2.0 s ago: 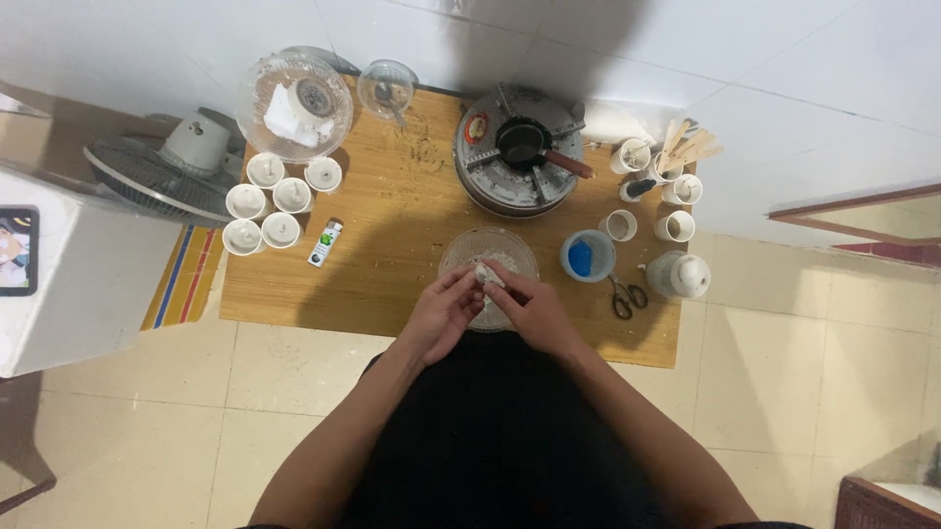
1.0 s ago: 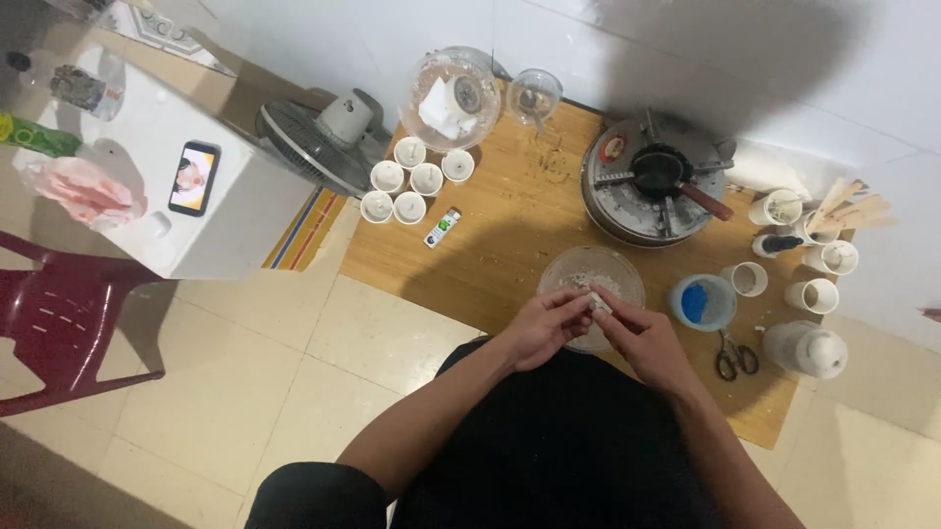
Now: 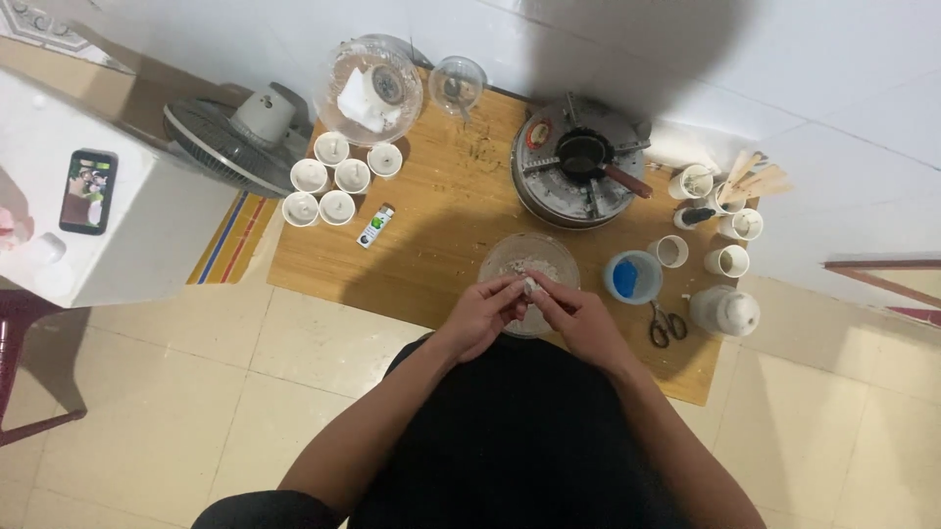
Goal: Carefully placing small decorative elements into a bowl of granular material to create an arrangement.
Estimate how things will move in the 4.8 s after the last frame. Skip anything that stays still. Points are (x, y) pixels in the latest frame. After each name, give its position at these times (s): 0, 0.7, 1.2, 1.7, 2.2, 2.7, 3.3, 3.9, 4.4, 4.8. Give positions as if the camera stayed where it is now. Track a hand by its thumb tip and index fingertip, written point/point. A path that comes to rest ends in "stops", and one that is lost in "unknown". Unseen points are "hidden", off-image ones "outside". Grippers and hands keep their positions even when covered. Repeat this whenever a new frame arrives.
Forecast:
small white wax piece: (528, 285) (530, 284) (530, 283) (530, 284) (530, 285) (498, 270) (496, 272) (503, 272) (526, 281) (534, 283)
left hand: (520, 283)/(531, 278) (523, 284)/(533, 272) (521, 284)/(531, 270) (521, 285)/(531, 269) (523, 282)/(531, 273) (501, 272)/(503, 264) (496, 269)/(501, 270) (504, 276)/(510, 259) (518, 284)/(523, 274) (526, 289)/(529, 279)
right hand: (533, 293)/(530, 266) (534, 297)/(530, 267) (530, 290)/(526, 263) (531, 285)/(524, 263) (533, 288)/(526, 277) (548, 289)/(550, 281) (545, 288)/(553, 307) (551, 284)/(540, 281) (546, 273)/(530, 270) (537, 288)/(531, 272)

